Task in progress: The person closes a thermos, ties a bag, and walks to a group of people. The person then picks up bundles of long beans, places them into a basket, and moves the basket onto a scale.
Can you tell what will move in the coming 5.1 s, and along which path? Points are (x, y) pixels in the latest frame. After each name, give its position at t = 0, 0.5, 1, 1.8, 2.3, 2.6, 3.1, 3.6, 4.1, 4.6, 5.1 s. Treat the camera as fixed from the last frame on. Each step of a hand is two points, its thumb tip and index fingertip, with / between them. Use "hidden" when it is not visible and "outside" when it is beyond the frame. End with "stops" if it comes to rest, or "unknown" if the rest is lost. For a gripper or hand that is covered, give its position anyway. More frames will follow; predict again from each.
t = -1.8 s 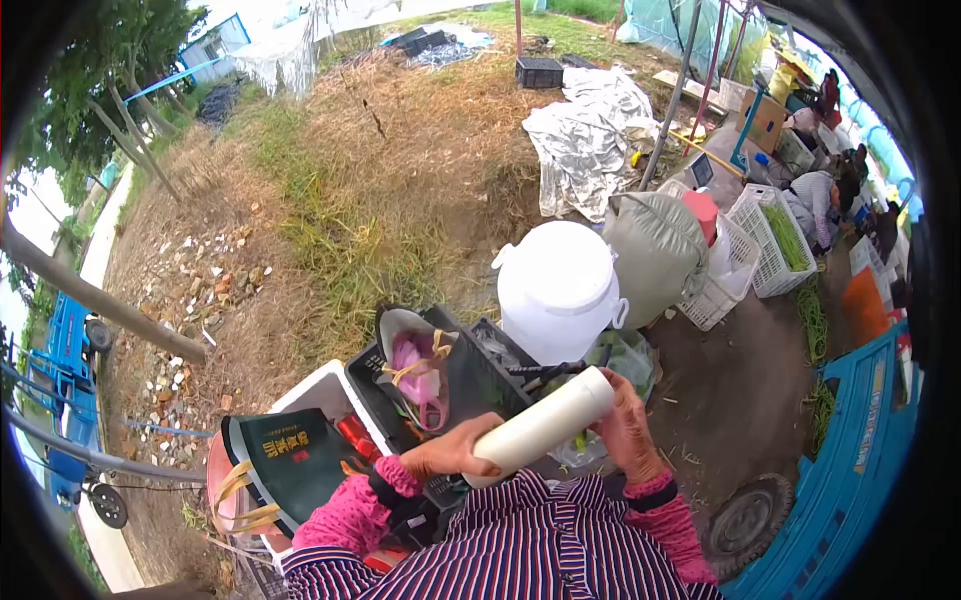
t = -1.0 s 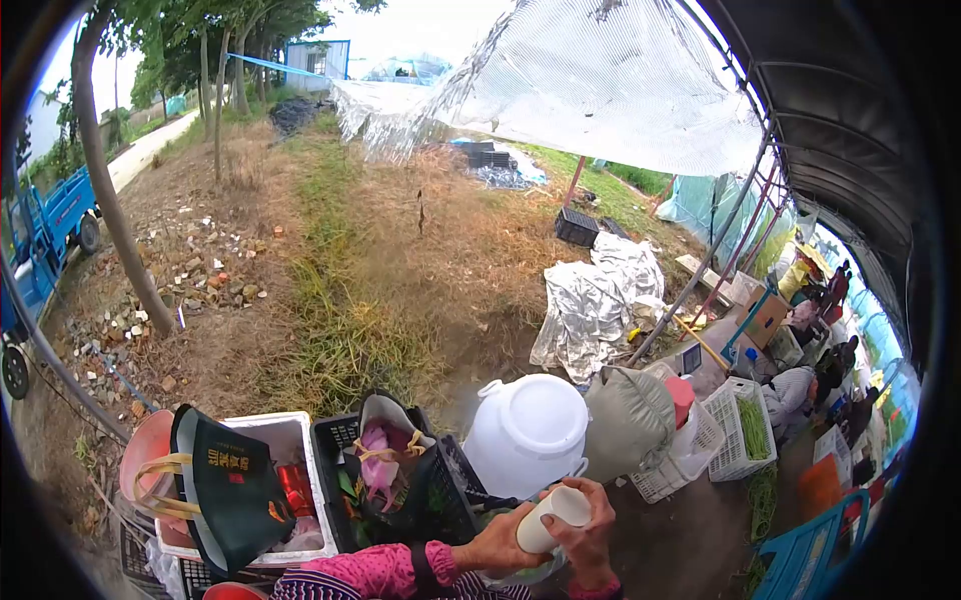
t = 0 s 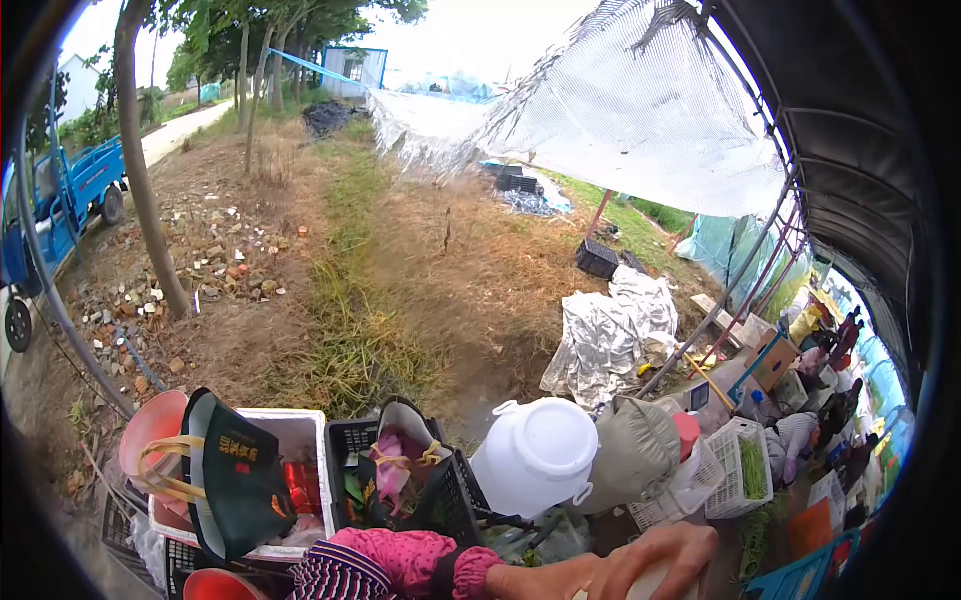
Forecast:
cream thermos bottle: (601, 592) (590, 578) (573, 516) (560, 577) (566, 531) (560, 525) (567, 550) outside outside outside outside
cream thermos lid: (661, 582) (649, 565) (622, 504) (637, 521) (615, 472) (665, 434) (607, 512) (566, 554) (556, 560) (556, 558) hidden
left hand: outside outside/(632, 580) (576, 544)/(585, 489) outside/(603, 572) (529, 573)/(573, 545) (544, 563)/(578, 511) (559, 589)/(588, 501) outside/(578, 552) outside outside outside
right hand: outside/(632, 592) (681, 579)/(640, 523) (585, 540)/(652, 465) (686, 532)/(644, 517) (649, 505)/(587, 435) (714, 444)/(659, 384) (627, 498)/(604, 497) (585, 536)/(563, 546) (574, 542)/(551, 550) stops

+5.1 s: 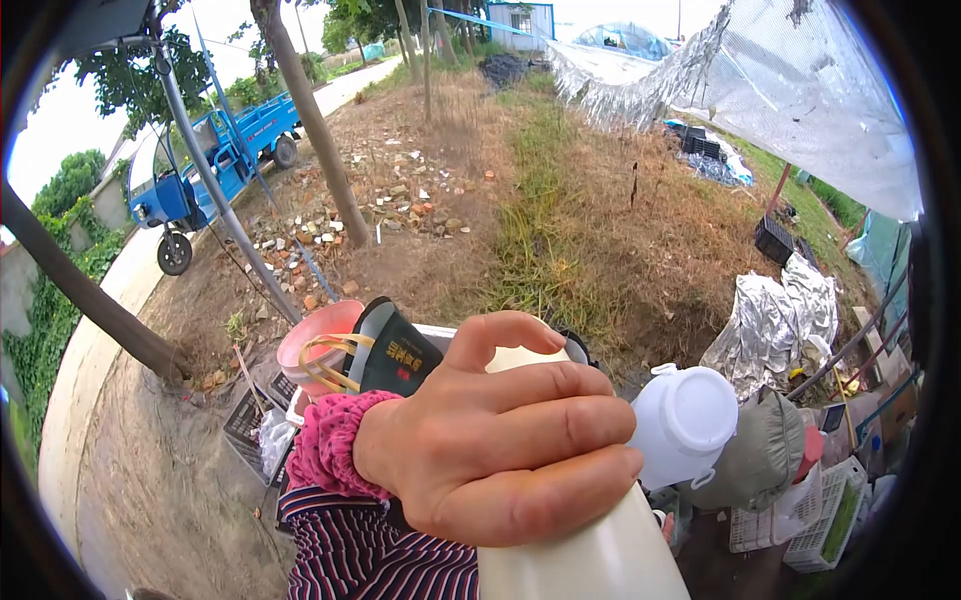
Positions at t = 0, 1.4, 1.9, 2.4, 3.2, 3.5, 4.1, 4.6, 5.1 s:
cream thermos bottle: (568, 525) (533, 468) (556, 452) (577, 438) (571, 399) (541, 398) (538, 392) (553, 407) (586, 401)
left hand: (604, 494)/(612, 462) (599, 437)/(581, 406) (621, 423)/(604, 392) (639, 406)/(628, 374) (611, 373)/(605, 335) (565, 395)/(574, 336) (557, 382)/(564, 318) (574, 390)/(590, 334) (628, 387)/(616, 344)
right hand: (673, 513)/(651, 513) (650, 520)/(655, 513) (642, 521)/(652, 513) (670, 516)/(652, 512) (668, 517)/(655, 515) (674, 513)/(650, 514) (671, 515)/(647, 516) stops

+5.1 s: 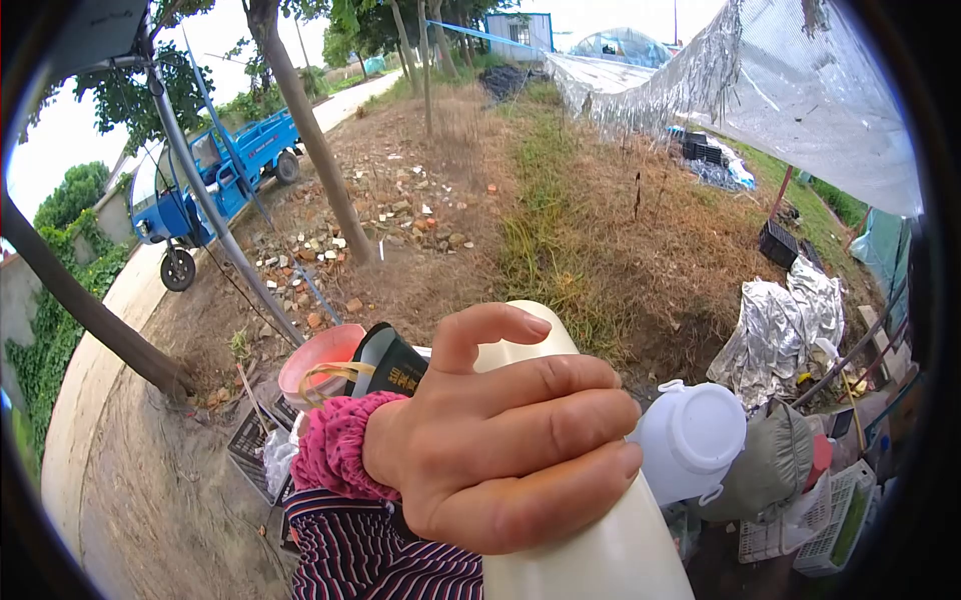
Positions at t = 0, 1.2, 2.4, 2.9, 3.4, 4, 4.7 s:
cream thermos bottle: (571, 513) (554, 487) (550, 495) (560, 506) (553, 529) (568, 558) (594, 565)
left hand: (620, 493)/(609, 459) (581, 474)/(602, 409) (578, 477)/(596, 424) (589, 484)/(608, 432) (579, 491)/(610, 452) (624, 533)/(622, 509) (660, 527)/(662, 513)
right hand: (674, 544)/(659, 539) (664, 548)/(652, 544) (652, 556)/(655, 543) (645, 560)/(659, 544) (673, 547)/(658, 543) (674, 551)/(659, 548) (641, 562)/(667, 546)

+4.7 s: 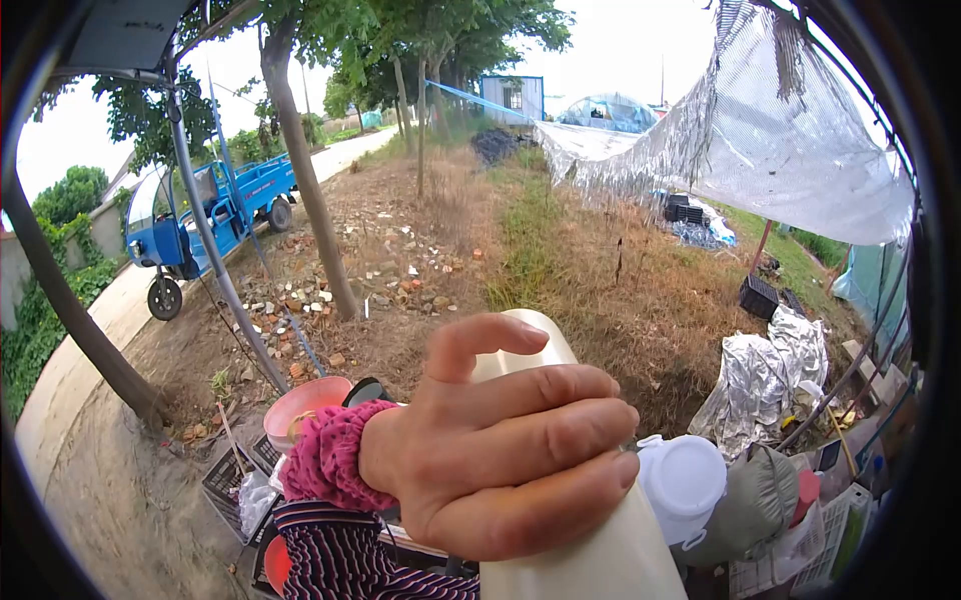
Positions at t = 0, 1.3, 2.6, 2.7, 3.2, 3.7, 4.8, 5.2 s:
cream thermos bottle: (568, 517) (605, 569) (585, 519) (586, 515) (563, 527) (552, 546) (539, 556) (544, 556)
cream thermos lid: hidden (654, 545) (618, 496) (617, 490) (599, 521) (589, 544) (573, 557) (580, 556)
left hand: (615, 495)/(607, 467) (601, 592)/(632, 555) (579, 555)/(616, 528) (583, 551)/(617, 521) (559, 555)/(585, 528) (544, 573)/(570, 548) (529, 582)/(555, 561) (535, 583)/(561, 561)
right hand: outside/(650, 586) (638, 566)/(662, 524) (598, 518)/(622, 482) (599, 505)/(626, 479) (586, 541)/(613, 501) (575, 551)/(604, 534) (559, 573)/(588, 545) (566, 572)/(596, 543)

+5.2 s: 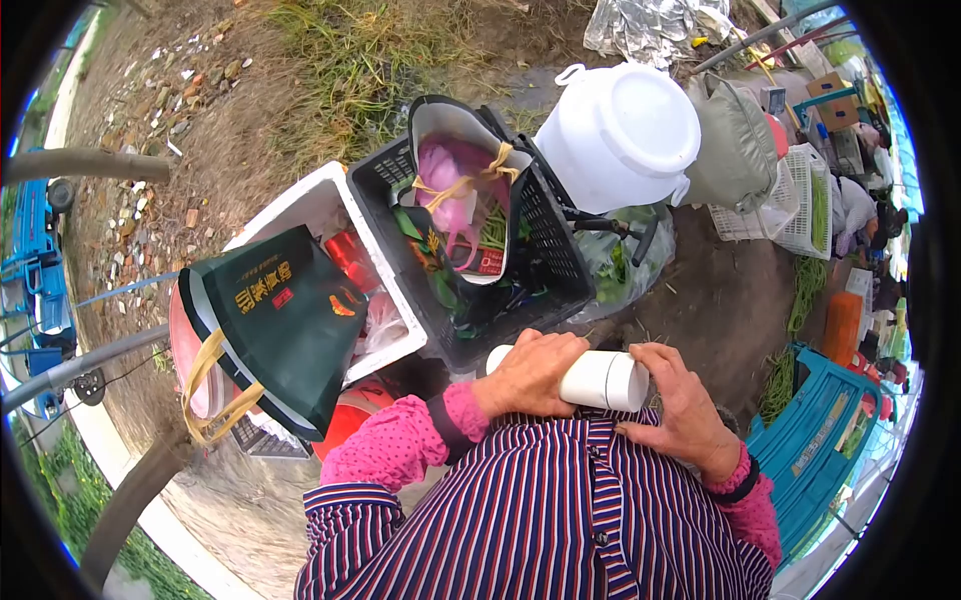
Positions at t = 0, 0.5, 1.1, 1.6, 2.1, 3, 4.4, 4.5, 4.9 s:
cream thermos bottle: (568, 375) (577, 367) (572, 353) (563, 351) (532, 260) (481, 179) (490, 201) (492, 201) (490, 188)
cream thermos lid: (628, 382) (634, 377) (634, 360) (631, 365) (561, 232) (455, 138) (447, 187) (449, 187) (448, 173)
left hand: (572, 402)/(586, 355) (576, 397)/(592, 351) (578, 386)/(593, 337) (568, 383)/(586, 334) (550, 307)/(527, 245) (494, 165)/(454, 167) (481, 184)/(470, 197) (482, 184)/(472, 196) (503, 209)/(491, 208)
right hand: (619, 416)/(642, 351) (630, 418)/(641, 349) (630, 396)/(644, 339) (637, 350)/(633, 365) (654, 333)/(628, 343) (642, 365)/(632, 368) (638, 352)/(630, 356) stops

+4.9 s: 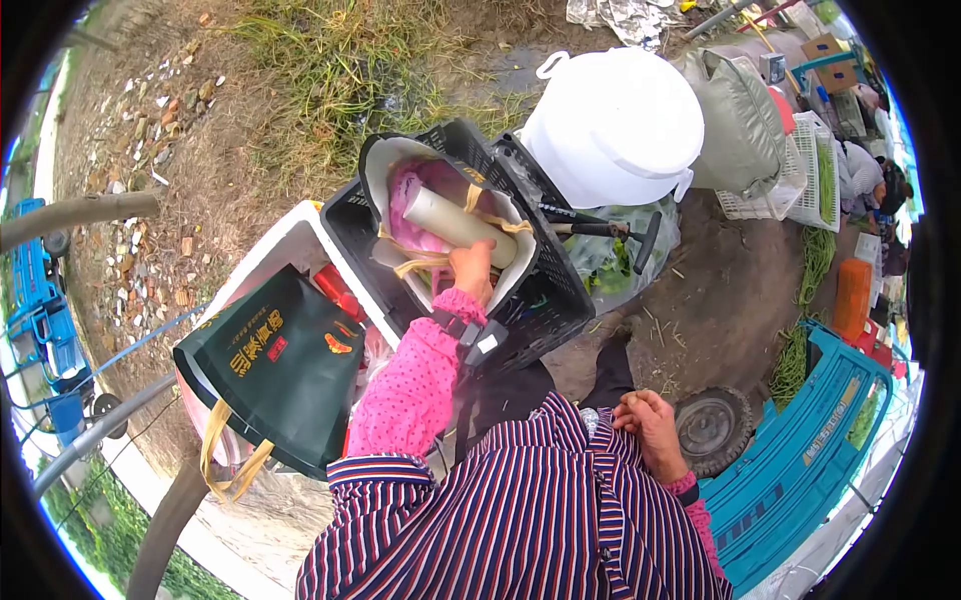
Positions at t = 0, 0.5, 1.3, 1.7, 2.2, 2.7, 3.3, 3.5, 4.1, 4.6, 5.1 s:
dark green tote bag with yellow handles: (447, 222) (451, 226) (442, 244) (443, 226) (435, 229) (437, 229) (439, 223) (438, 222) (440, 226) (445, 231) (446, 233)
left hand: (487, 239)/(475, 235) (476, 219)/(465, 197) (362, 250)/(378, 231) (364, 260)/(377, 242) (427, 309)/(418, 261) (410, 287)/(418, 281) (398, 260)/(419, 276) (418, 244)/(425, 263) (419, 234)/(411, 237) (373, 232)/(370, 242) (400, 274)/(389, 269)
right hand: (634, 398)/(626, 399) (634, 397)/(627, 400) (487, 351)/(481, 324) (428, 296)/(420, 280) (472, 325)/(451, 304) (470, 289)/(462, 282) (431, 243)/(424, 220) (437, 247)/(433, 223) (464, 262)/(465, 269) (531, 214)/(532, 223) (535, 209)/(536, 215)

